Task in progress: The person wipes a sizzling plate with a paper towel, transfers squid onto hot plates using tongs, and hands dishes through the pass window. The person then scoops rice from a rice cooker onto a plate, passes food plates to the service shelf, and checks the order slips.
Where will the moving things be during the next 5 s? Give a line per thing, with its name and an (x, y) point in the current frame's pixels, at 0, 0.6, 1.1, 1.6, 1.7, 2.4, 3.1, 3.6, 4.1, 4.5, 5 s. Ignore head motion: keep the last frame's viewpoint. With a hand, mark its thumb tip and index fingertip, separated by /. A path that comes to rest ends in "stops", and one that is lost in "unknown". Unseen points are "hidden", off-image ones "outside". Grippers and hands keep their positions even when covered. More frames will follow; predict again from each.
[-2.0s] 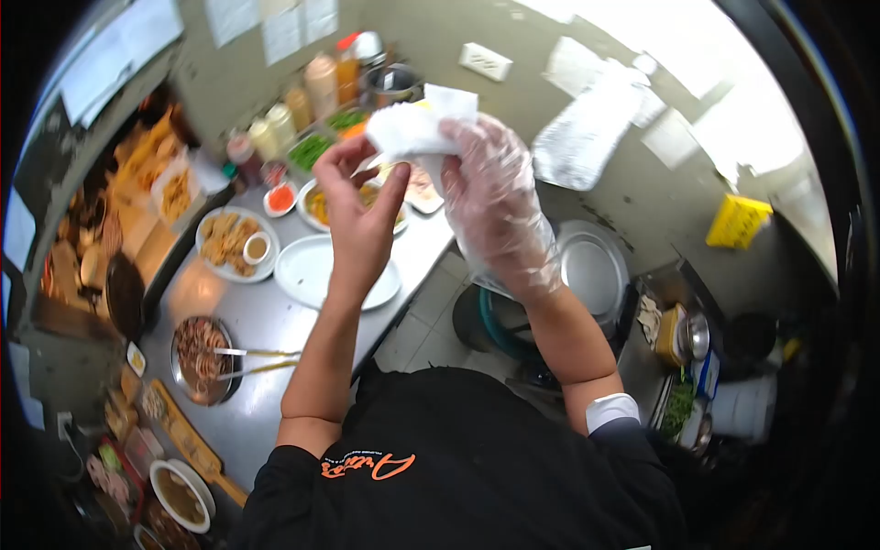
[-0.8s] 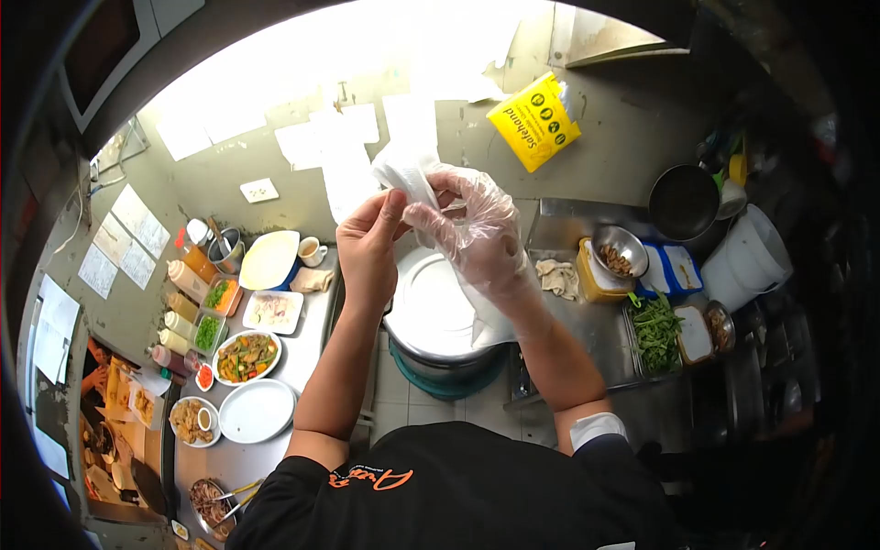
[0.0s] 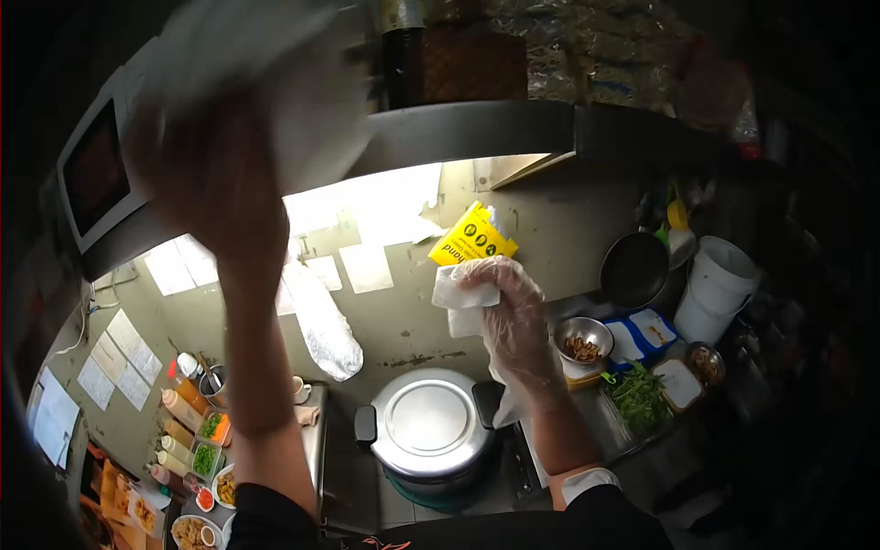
white paper towel: (461, 294) (470, 309) (204, 510) outside outside outside outside (670, 544) (667, 499) (645, 521) hidden
black oval sizzling plate: hidden hidden hidden hidden hidden hidden outside (641, 521) (661, 515) (666, 523) (639, 490)
left hand: (278, 77)/(254, 68) (402, 226)/(403, 195) (215, 517)/(205, 509) unknown
right hand: (477, 287)/(463, 278) (482, 316)/(492, 292) (227, 519)/(203, 514) outside outside outside outside (655, 549)/(662, 544) (659, 512)/(664, 505) (647, 532)/(651, 527) outside

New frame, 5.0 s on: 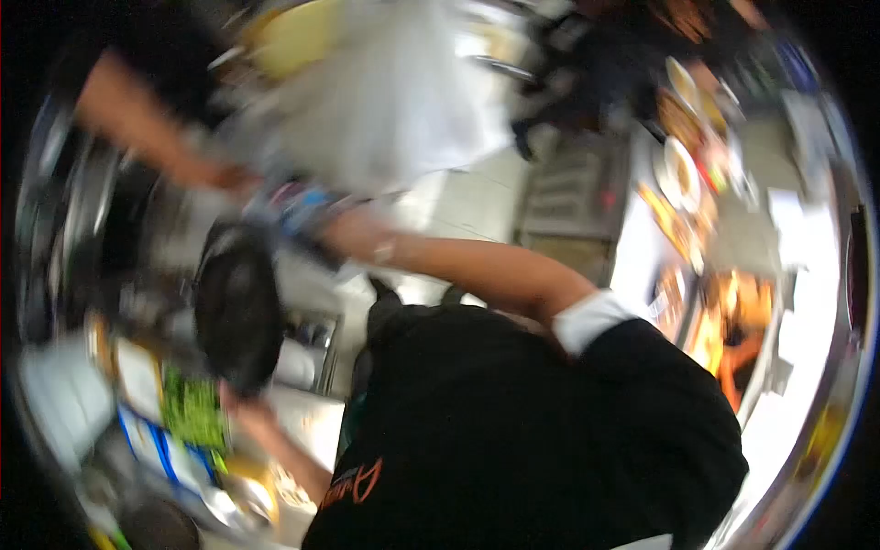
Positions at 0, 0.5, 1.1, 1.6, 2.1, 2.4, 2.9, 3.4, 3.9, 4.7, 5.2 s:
black oval sizzling plate: (238, 305) (481, 284) (707, 321) (703, 326) (707, 331) stops
metal tongs with yellow handles: (645, 319) (645, 319) (645, 319) (644, 322) (662, 317) (677, 334) (716, 341) (729, 327) (726, 320) (725, 349) (722, 341)
round steel plate: (670, 298) (670, 298) (670, 298) (670, 298) (670, 298) (669, 294) (698, 301) (713, 302) (710, 298) stops
sliced cooked squid: (668, 299) (668, 299) (668, 299) (668, 299) (668, 299) (668, 299) (694, 307) (709, 310) (707, 305) stops
left hand: (237, 389)/(229, 376) (378, 301)/(369, 282) (695, 288)/(693, 294) (691, 306)/(690, 310) (670, 266)/(662, 263) (666, 272)/(663, 268) (701, 273)/(698, 272) (719, 280)/(717, 280) (714, 275)/(712, 275) stops
right hand: (347, 243)/(347, 240) (580, 330)/(575, 324) (651, 332)/(657, 336) (649, 325)/(656, 332) (664, 333)/(662, 334) (678, 356)/(679, 358) (720, 363)/(726, 361) (736, 344)/(738, 342) (730, 333)/(730, 337) (733, 373)/(736, 366) (729, 359)/(730, 357)

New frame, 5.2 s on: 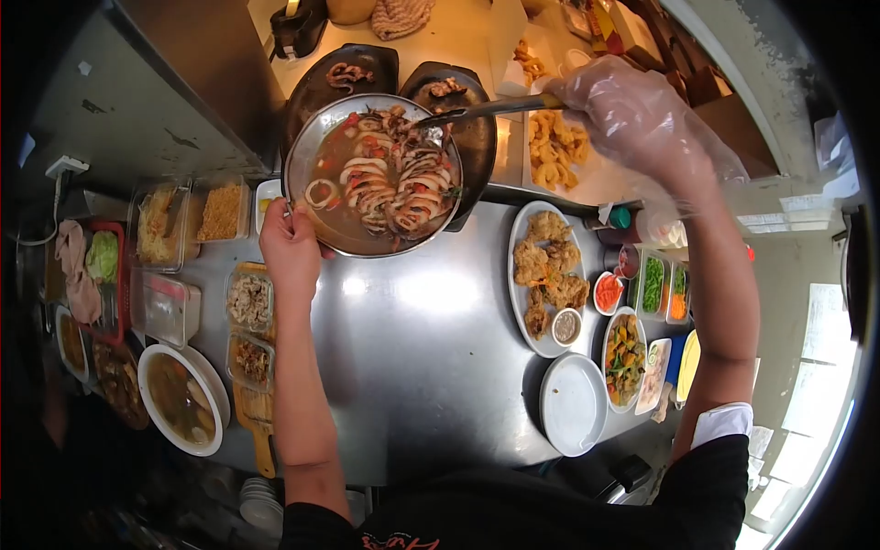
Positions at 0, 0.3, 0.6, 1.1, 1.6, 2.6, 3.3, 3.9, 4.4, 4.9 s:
metal tongs with yellow handles: (495, 107) (511, 87) (523, 89) (492, 104) (410, 87) (479, 156) (480, 190) (449, 168) (491, 151) (489, 149)
round steel plate: (373, 176) (369, 178) (364, 181) (365, 184) (350, 181) (380, 143) (372, 137) (363, 136) (352, 135) (346, 137)
sliced cooked squid: (396, 175) (391, 179) (387, 184) (390, 191) (379, 184) (403, 140) (398, 131) (398, 129) (387, 131) (383, 129)
left hand: (298, 205)/(305, 200) (293, 207)/(298, 202) (288, 211)/(293, 207) (285, 216)/(286, 209) (268, 220)/(270, 213) (322, 183)/(323, 187) (318, 174)/(313, 172) (304, 172)/(300, 170) (293, 174)/(290, 173) (283, 178)/(283, 177)
right hand: (579, 112)/(571, 93) (590, 84)/(583, 69) (602, 103)/(591, 83) (590, 113)/(564, 73) (507, 66)/(475, 41) (532, 221)/(539, 201) (538, 264)/(545, 227) (508, 235)/(506, 218) (552, 222)/(549, 217) (546, 217)/(542, 213)

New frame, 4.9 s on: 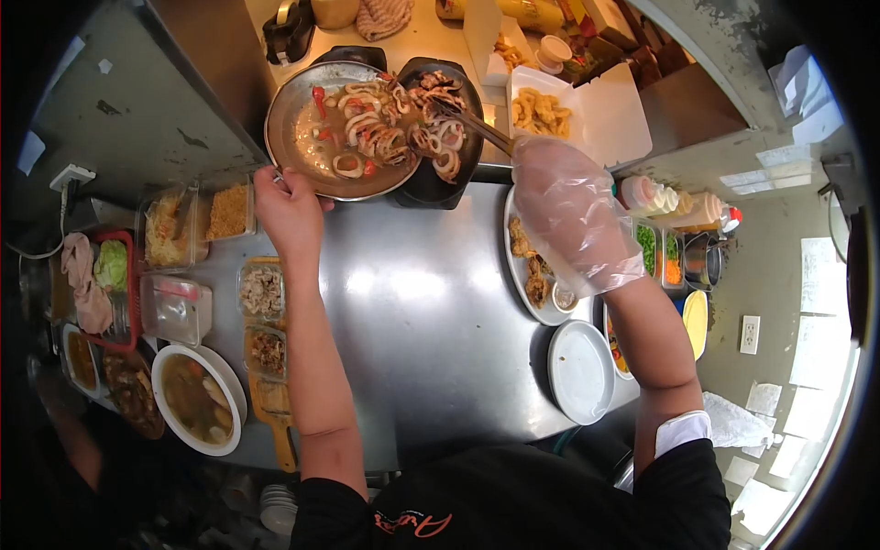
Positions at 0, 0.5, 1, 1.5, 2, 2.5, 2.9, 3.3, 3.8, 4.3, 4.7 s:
metal tongs with yellow handles: (477, 125) (471, 125) (469, 164) (505, 142) (515, 235) (480, 145) (480, 147) (478, 139) (474, 136) (462, 138) (466, 138)
round steel plate: (344, 131) (342, 135) (347, 137) (346, 144) (339, 201) (373, 116) (377, 113) (379, 103) (372, 110) (367, 120) (367, 107)
sliced cooked squid: (377, 122) (376, 127) (383, 124) (376, 132) (359, 184) (393, 114) (396, 115) (398, 109) (391, 114) (385, 123) (384, 112)
left hand: (291, 169)/(289, 169) (290, 173)/(285, 172) (295, 175)/(293, 174) (281, 186)/(286, 185) (268, 247)/(272, 245) (307, 137)/(303, 139) (312, 126)/(309, 127) (312, 113)/(306, 114) (304, 120)/(302, 127) (336, 170)/(341, 189) (355, 164)/(365, 176)
right hand: (533, 180)/(529, 177) (524, 177)/(522, 176) (533, 223)/(527, 215) (547, 216)/(555, 189) (560, 316)/(574, 272) (546, 206)/(550, 176) (552, 199)/(548, 194) (552, 195)/(546, 192) (548, 193)/(543, 189) (536, 191)/(531, 185) (547, 187)/(541, 181)

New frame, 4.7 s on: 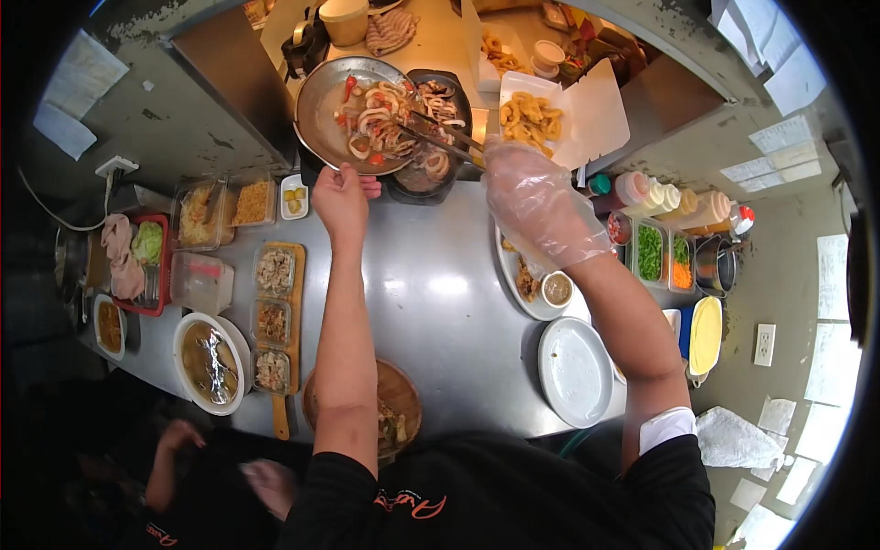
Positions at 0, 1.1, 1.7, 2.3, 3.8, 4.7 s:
metal tongs with yellow handles: (443, 137) (419, 97) (378, 98) (371, 109) (415, 304) (415, 304)
round steel plate: (359, 115) (370, 119) (382, 125) (379, 134) (395, 260) (395, 260)
sliced cooked squid: (384, 120) (364, 112) (345, 115) stops
pinch of chopped green onions: hidden hidden hidden hidden (670, 270) (631, 229)
left hand: (348, 162)/(357, 172) (349, 156)/(367, 159) (349, 167)/(363, 171) (346, 176)/(360, 180) (350, 326)/(341, 331) (421, 477)/(422, 485)
right hand: (504, 174)/(501, 170) (483, 108)/(470, 86) (424, 80)/(421, 78) (415, 87)/(414, 85) (594, 306)/(588, 293) (640, 230)/(630, 215)

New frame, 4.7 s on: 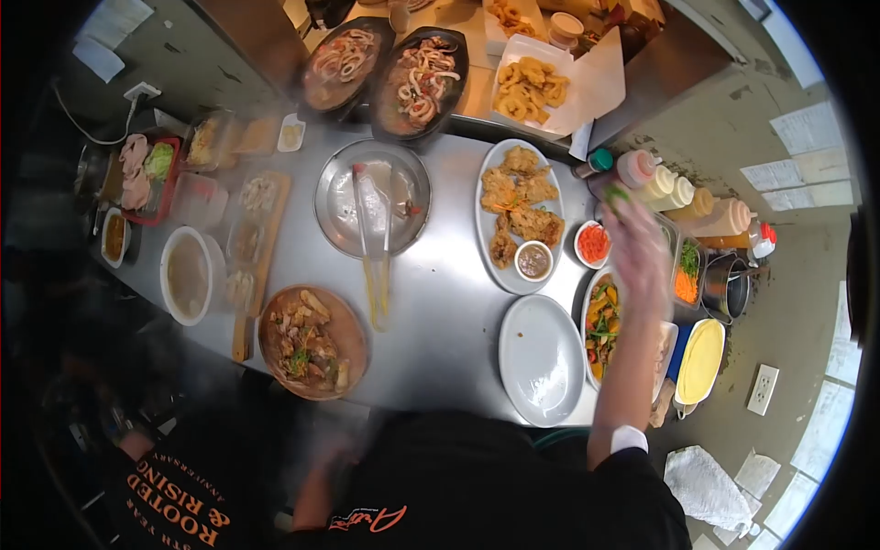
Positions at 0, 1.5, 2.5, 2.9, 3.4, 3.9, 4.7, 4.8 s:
metal tongs with yellow handles: (374, 247) (374, 247) (377, 234) (575, 391) (752, 304) (768, 311) stops
round steel plate: (373, 199) (373, 199) (377, 197) (365, 216) (286, 294) (132, 310) (137, 282) (137, 282)
pinch of chopped green onions: (615, 197) (290, 65) (331, 66) stops
left hand: (362, 434)/(362, 444) (343, 434)/(351, 440) (328, 205)/(329, 213) (312, 223)/(315, 229) (249, 327)/(258, 334) (145, 332)/(148, 330) unknown
right hand: (626, 201)/(620, 187) (294, 75)/(293, 72) (374, 286)/(392, 280) (550, 420)/(583, 385) (792, 311)/(794, 311) (618, 376)/(615, 357) (419, 423)/(442, 427) (454, 440)/(473, 443)

